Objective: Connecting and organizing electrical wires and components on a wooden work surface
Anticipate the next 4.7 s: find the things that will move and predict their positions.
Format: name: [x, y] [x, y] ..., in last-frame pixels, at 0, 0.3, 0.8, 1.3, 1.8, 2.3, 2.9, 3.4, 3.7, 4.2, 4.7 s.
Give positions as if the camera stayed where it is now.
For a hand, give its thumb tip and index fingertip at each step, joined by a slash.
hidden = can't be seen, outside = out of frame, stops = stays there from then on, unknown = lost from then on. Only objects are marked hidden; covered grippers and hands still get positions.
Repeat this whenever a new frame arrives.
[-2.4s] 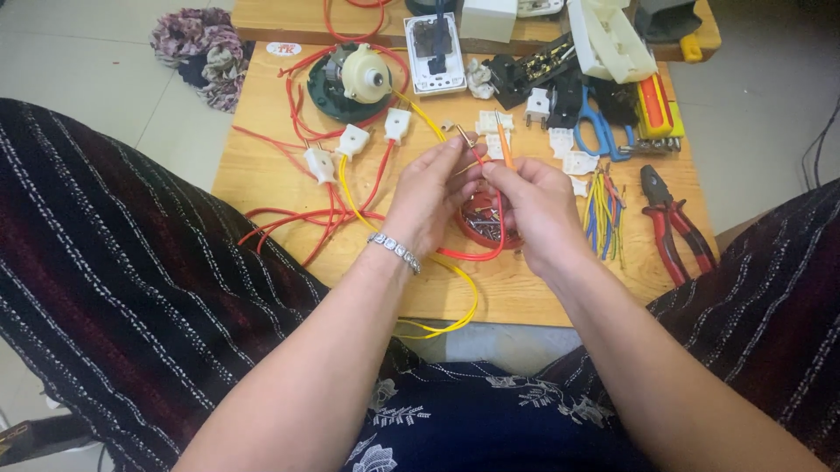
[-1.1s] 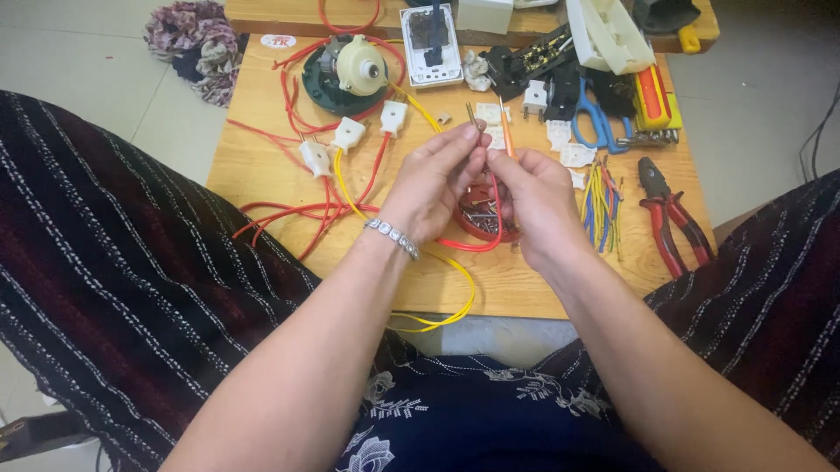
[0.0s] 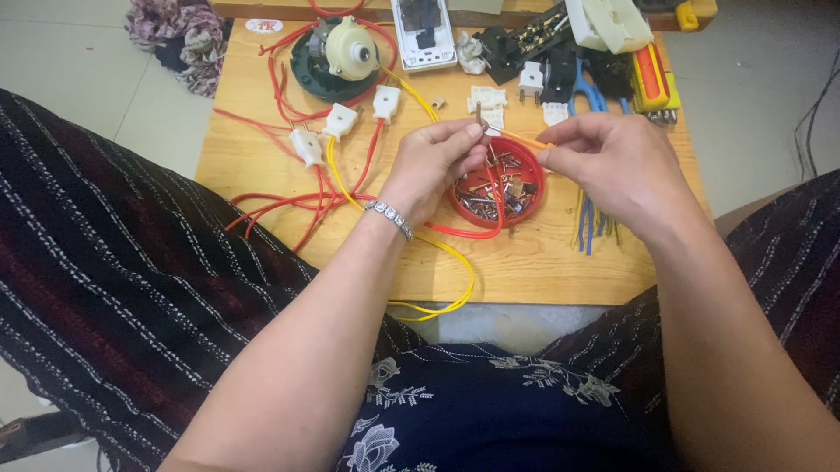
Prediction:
orange tester screwdriver: [528, 140] [527, 143] [524, 154] [522, 164] [516, 162] [510, 165] [511, 166] [511, 163] [516, 163] [519, 157] [513, 148]
red cable with metal pins: [478, 235] [477, 235] [476, 238] [482, 239] [480, 242] [479, 245] [480, 251] [477, 252] [477, 255] stops
left hand: [473, 130]/[481, 124] [471, 132]/[479, 129] [475, 145]/[481, 141] [474, 149]/[472, 143] [472, 148]/[470, 144] [473, 150]/[470, 147] [470, 154]/[468, 151] [473, 151]/[471, 148] [478, 150]/[476, 144] [484, 149]/[484, 146] [491, 148]/[491, 146]
right hand: [548, 161]/[549, 143] [544, 164]/[547, 145] [545, 165]/[546, 158] [546, 173]/[539, 183] [541, 166]/[532, 180] [532, 177]/[524, 179] [537, 165]/[523, 188] [525, 181]/[512, 171] [539, 174]/[522, 176] [540, 162]/[527, 178] [532, 156]/[518, 158]

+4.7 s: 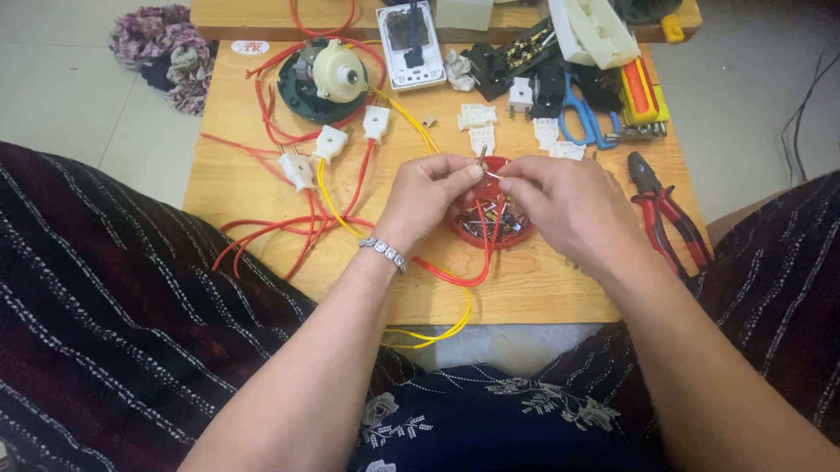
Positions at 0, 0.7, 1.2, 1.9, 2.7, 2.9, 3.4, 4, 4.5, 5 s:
orange tester screwdriver: [496, 176] [494, 168] [516, 166] [553, 159] [547, 182] [548, 167] [556, 195] [566, 166] [571, 167] [573, 171]
red cable with metal pins: [469, 282] [469, 270] [475, 261] [481, 246] [501, 229] [500, 195] [504, 188] [485, 225] [485, 228] [485, 234]
white plug housing half: [482, 139] [482, 139] [482, 139] [482, 139] [482, 139] [482, 139] [482, 139] [482, 139] [464, 165] [473, 150]
left hand: [475, 173]/[475, 170] [472, 161]/[471, 157] [457, 129]/[463, 141] [467, 153]/[470, 159] [494, 259]/[486, 247] [490, 220]/[487, 211] [488, 196]/[491, 199] [470, 185]/[472, 182] [449, 167]/[462, 173] [451, 166]/[456, 158]
right hand: [514, 184]/[501, 184] [505, 178]/[498, 187] [478, 184]/[479, 189] [508, 167]/[510, 172] [522, 195]/[521, 214] [524, 170]/[512, 195] [530, 143]/[524, 144] [530, 169]/[534, 178] [535, 169]/[541, 183] [536, 175]/[540, 189]

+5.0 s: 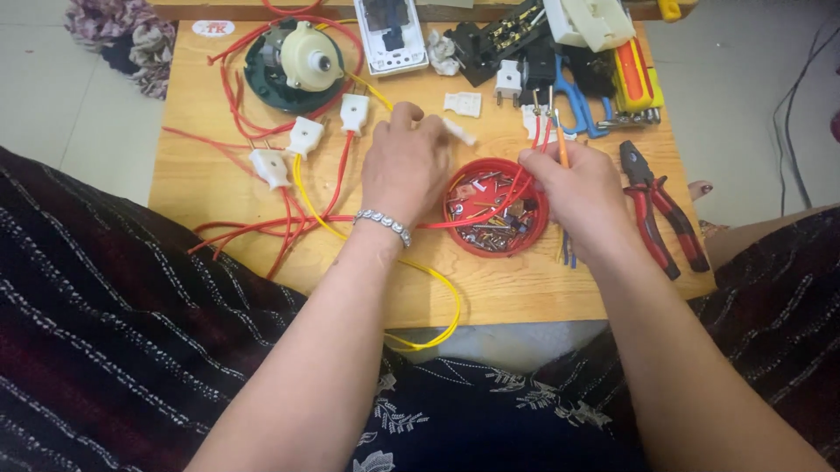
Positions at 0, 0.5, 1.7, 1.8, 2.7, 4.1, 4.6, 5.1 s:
orange tester screwdriver: [563, 152] [550, 151] [517, 141] [515, 142] [495, 150] [513, 143] stops
red cable with metal pins: [472, 220] [463, 223] [439, 240] [441, 242] [450, 238] [451, 249] stops
white plug housing half: [458, 131] [437, 148] [413, 126] [414, 122] [418, 133] [445, 127] stops
left hand: [436, 148]/[441, 140] [448, 159]/[435, 132] [398, 137]/[395, 84] [397, 130]/[393, 88] [405, 132]/[409, 101] [436, 122]/[446, 99] [445, 134]/[449, 94] [435, 119]/[441, 110]
right hand: [525, 157]/[530, 172] [509, 143]/[505, 146] [466, 137]/[459, 120] [462, 142]/[454, 127] [455, 158]/[450, 143] [461, 140]/[466, 140] [467, 141]/[472, 143] [458, 141]/[466, 143]

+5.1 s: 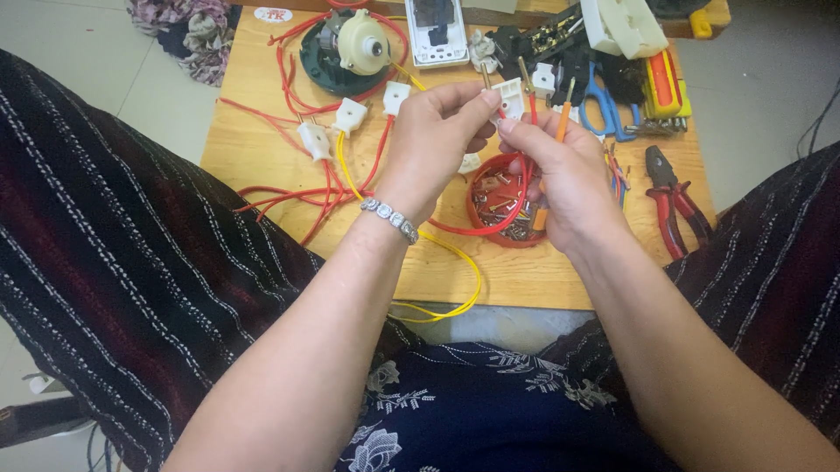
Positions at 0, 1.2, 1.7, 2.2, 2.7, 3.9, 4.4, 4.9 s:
orange tester screwdriver: [562, 128] [566, 133] [562, 132] [536, 138] [557, 142] [548, 131] [546, 132] [536, 135]
white plug housing half: [508, 100] [483, 102] [489, 108] [485, 111] stops
left hand: [490, 100]/[493, 95] [477, 110]/[474, 88] [485, 120]/[487, 97] [496, 109]/[481, 106] [485, 94]/[475, 92] [492, 99]/[491, 103] stops
right hand: [510, 124]/[516, 127] [515, 128]/[509, 127] [509, 138]/[510, 139] [509, 146]/[511, 140] [510, 133]/[505, 142] [501, 127]/[492, 147] [499, 128]/[493, 146] [497, 139]/[491, 154]

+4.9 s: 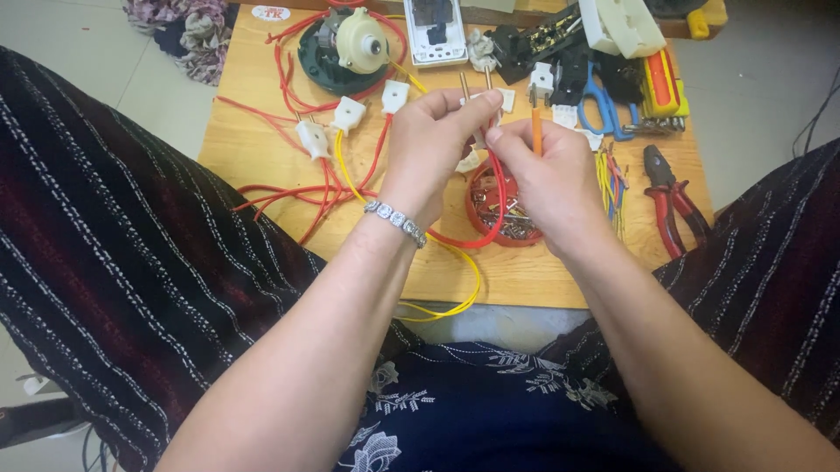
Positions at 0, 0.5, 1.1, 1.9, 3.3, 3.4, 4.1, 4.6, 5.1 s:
orange tester screwdriver: [537, 134] [534, 131] [533, 136] [526, 139] [536, 124] [531, 124] [566, 148] [576, 210] [576, 210]
red cable with metal pins: [480, 243] [476, 243] [481, 245] [483, 247] [485, 236] [486, 234] [462, 219] [478, 239] [479, 245]
white plug housing half: [483, 109] [479, 105] [485, 114] [487, 118] [502, 105] [498, 103] [439, 85] [492, 115] [522, 130]
left hand: [491, 100]/[490, 106] [489, 95]/[490, 105] [499, 99]/[487, 100] [492, 109]/[484, 113] [489, 97]/[504, 102] [482, 95]/[501, 96] [456, 92]/[432, 83] [498, 127]/[488, 111] [527, 143]/[522, 128]
right hand: [498, 137]/[492, 152] [493, 133]/[488, 147] [492, 139]/[483, 148] [481, 140]/[482, 156] [505, 117]/[489, 137] [501, 116]/[488, 140] [567, 174]/[574, 149] [560, 119]/[556, 111] [535, 108]/[532, 101]

